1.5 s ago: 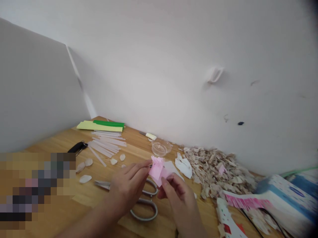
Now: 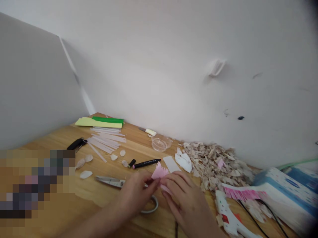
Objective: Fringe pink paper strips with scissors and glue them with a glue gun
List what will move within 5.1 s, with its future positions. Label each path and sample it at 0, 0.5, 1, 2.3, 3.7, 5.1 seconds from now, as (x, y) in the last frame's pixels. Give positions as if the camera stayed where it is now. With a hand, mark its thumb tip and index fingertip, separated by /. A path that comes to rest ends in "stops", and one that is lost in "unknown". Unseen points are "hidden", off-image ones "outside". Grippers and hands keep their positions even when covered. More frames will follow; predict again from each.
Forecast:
light pink fringed paper strip: (160, 175) (160, 173) (158, 171) (169, 201) (154, 196) (146, 180)
left hand: (161, 180)/(162, 189) (161, 178)/(161, 187) (163, 174)/(162, 176) (159, 192)/(163, 180) (158, 188)/(158, 193) (151, 168)/(147, 174)
right hand: (168, 190)/(160, 185) (167, 188)/(160, 186) (168, 185)/(163, 182) (169, 189)/(173, 193) (172, 176)/(177, 181) (171, 161)/(173, 162)

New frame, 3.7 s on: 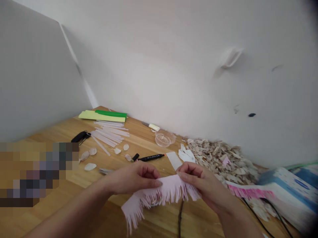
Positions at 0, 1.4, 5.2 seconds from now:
light pink fringed paper strip: (159, 192) (150, 175) (148, 159)
left hand: (164, 184)/(164, 189) (156, 164)/(152, 169) (153, 147)/(145, 155)
right hand: (178, 173)/(183, 178) (176, 157)/(178, 158) unknown

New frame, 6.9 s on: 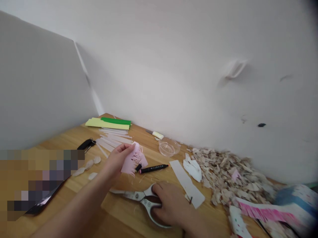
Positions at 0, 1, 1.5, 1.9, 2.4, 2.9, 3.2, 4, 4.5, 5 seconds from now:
silver scissors: (139, 196) (126, 191) stops
light pink fringed paper strip: (131, 161) (163, 218) (173, 208) (178, 224) outside outside outside stops
white glue gun: (239, 223) (239, 223) (239, 223) (239, 223) (239, 223) outside outside hidden hidden hidden
small clump of beige scraps: hidden hidden hidden hidden hidden hidden (241, 229) (227, 210) outside outside
left hand: (138, 144)/(133, 150) (170, 187)/(169, 194) (172, 189)/(165, 186) (177, 206)/(169, 199) (179, 232)/(183, 212) (181, 230)/(192, 213) (184, 221)/(189, 212) (247, 217)/(245, 218) outside (261, 218)/(254, 221)
right hand: (154, 206)/(154, 199) (175, 189)/(177, 183) (187, 221)/(192, 220) (195, 237)/(190, 224) outside/(232, 229) outside/(261, 234) outside/(282, 232) outside outside/(317, 226) outside/(287, 223)

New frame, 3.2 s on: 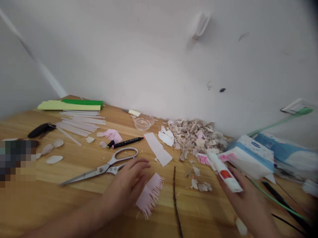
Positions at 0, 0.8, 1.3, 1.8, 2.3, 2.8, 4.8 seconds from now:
white glue gun: (224, 172) (281, 174) hidden hidden hidden hidden hidden
small clump of beige scraps: (197, 172) (188, 161) (204, 185) (199, 182) stops
left hand: (148, 175)/(154, 168) (200, 161)/(199, 162) (222, 185)/(216, 188) (205, 157)/(201, 160) (200, 142)/(192, 148) (200, 144)/(195, 148) (216, 174)/(212, 180)
right hand: (223, 176)/(223, 166) (233, 182)/(229, 169) (247, 164)/(243, 154) (239, 171)/(224, 157) (234, 178)/(218, 161) (239, 180)/(223, 162) (212, 179)/(206, 171)

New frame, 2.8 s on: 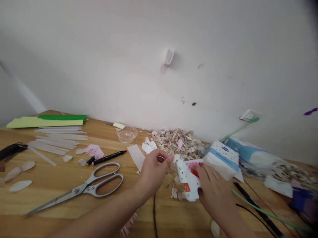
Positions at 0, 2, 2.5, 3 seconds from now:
white glue gun: (186, 179) (188, 186) (202, 167) (183, 178)
left hand: (172, 155)/(168, 159) (180, 182)/(179, 188) unknown
right hand: (206, 185)/(193, 170) (181, 188)/(178, 180) (191, 171)/(195, 167) (173, 186)/(173, 181)

